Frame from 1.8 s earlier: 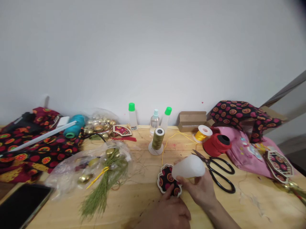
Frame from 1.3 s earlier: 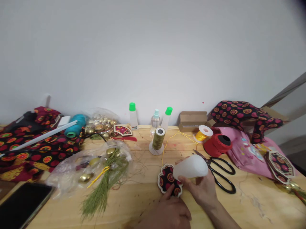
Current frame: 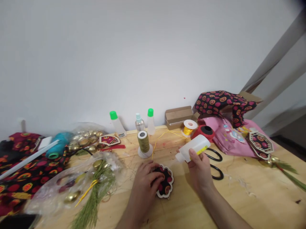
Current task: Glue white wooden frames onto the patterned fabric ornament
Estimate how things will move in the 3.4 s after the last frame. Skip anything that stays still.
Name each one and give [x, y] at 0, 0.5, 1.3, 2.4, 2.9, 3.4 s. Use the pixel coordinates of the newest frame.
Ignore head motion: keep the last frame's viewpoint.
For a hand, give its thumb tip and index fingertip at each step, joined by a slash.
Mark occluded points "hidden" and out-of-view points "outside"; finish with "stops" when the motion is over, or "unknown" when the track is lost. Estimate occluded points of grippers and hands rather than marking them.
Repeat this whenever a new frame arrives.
white plastic glue bottle with yellow label: [193, 148] [194, 148] [195, 148] [192, 149] [194, 153] [191, 156]
left hand: [161, 176]/[165, 176] [158, 176]/[162, 174] [155, 202]/[161, 178] [153, 199]/[152, 176] unknown
right hand: [190, 148]/[188, 144] [191, 148]/[188, 144] [191, 148]/[189, 141] [195, 143]/[187, 143] [198, 148]/[186, 147] [193, 151]/[181, 148]

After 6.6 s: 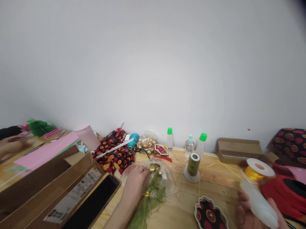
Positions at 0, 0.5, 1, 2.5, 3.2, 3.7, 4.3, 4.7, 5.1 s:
white plastic glue bottle with yellow label: [263, 206] [263, 206] [271, 206] [261, 201] [246, 208] [240, 214] [234, 211] [231, 212] [231, 212]
left hand: [149, 174]/[152, 178] [153, 173]/[151, 175] [156, 172]/[153, 167] [197, 191]/[194, 181] outside [202, 207]/[208, 208] [207, 218]/[213, 222] [202, 207]/[203, 211] [203, 208]/[204, 212]

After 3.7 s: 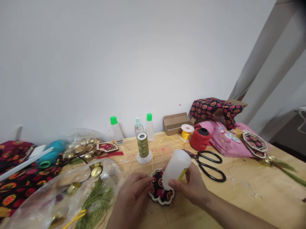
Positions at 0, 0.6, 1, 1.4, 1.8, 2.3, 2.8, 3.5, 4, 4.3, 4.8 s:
white plastic glue bottle with yellow label: [176, 169] [174, 169] [172, 171] [172, 171] [172, 171] [171, 172] [171, 170] [180, 155] [183, 153] [184, 152] [185, 151]
left hand: [152, 184]/[157, 181] [157, 191]/[162, 191] [153, 184]/[154, 187] [153, 184]/[155, 187] [152, 184]/[155, 187] [153, 184]/[156, 189] [153, 185]/[156, 191] [162, 190]/[166, 191] [158, 188]/[164, 186] [157, 204]/[165, 191] [156, 211]/[165, 191]
right hand: [168, 182]/[168, 173] [165, 182]/[168, 172] [163, 186]/[164, 176] [162, 185]/[163, 176] [162, 185]/[164, 176] [160, 186]/[162, 177] [161, 182]/[166, 175] [177, 154]/[176, 154] [180, 151]/[178, 152] [185, 144]/[181, 146] [186, 142]/[179, 147]

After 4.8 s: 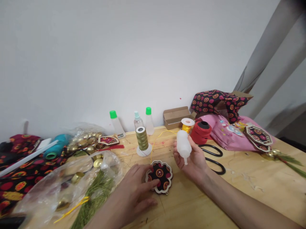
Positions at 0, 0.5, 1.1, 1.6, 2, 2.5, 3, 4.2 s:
white plastic glue bottle with yellow label: [184, 144] [183, 144] [183, 142] [170, 158] [202, 133] [179, 149] stops
left hand: [154, 200]/[163, 182] [155, 204]/[163, 182] [131, 169]/[130, 185] [156, 179]/[155, 173] [98, 161]/[100, 159] [76, 180]/[79, 179] unknown
right hand: [184, 136]/[178, 140] [184, 136]/[178, 140] [186, 134]/[178, 138] [175, 155]/[168, 151] [205, 127]/[195, 129] [181, 146]/[175, 143] [179, 143]/[174, 144] [183, 138]/[175, 146]

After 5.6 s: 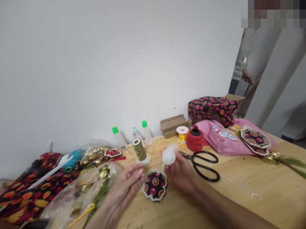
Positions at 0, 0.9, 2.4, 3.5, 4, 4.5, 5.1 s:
white plastic glue bottle with yellow label: [169, 155] [171, 159] [167, 160] [166, 162] [165, 160] stops
left hand: [144, 173]/[141, 165] [144, 176]/[145, 178] [149, 179]/[151, 186] stops
right hand: [171, 148]/[168, 150] [161, 165]/[171, 149] [159, 168]/[164, 155] [158, 172]/[163, 161] [157, 171]/[162, 159] [157, 171]/[163, 160] [158, 166]/[164, 155]

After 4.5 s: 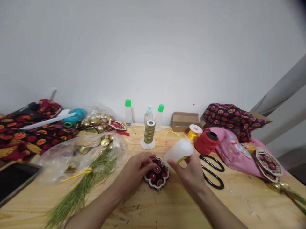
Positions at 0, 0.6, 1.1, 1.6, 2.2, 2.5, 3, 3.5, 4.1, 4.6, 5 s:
white plastic glue bottle with yellow label: [178, 152] [180, 150] [195, 145] [199, 143] stops
left hand: [155, 163]/[155, 171] [155, 163]/[156, 170] [164, 165]/[167, 166] [162, 157]/[165, 158] [159, 179]/[163, 165] [159, 180]/[164, 164] [159, 177]/[164, 160] [159, 180]/[164, 163] [160, 177]/[165, 160] [160, 179]/[164, 163] [162, 179]/[165, 164]
right hand: [167, 158]/[175, 150] [172, 154]/[178, 145] [189, 144]/[195, 136] [195, 141]/[200, 134] stops

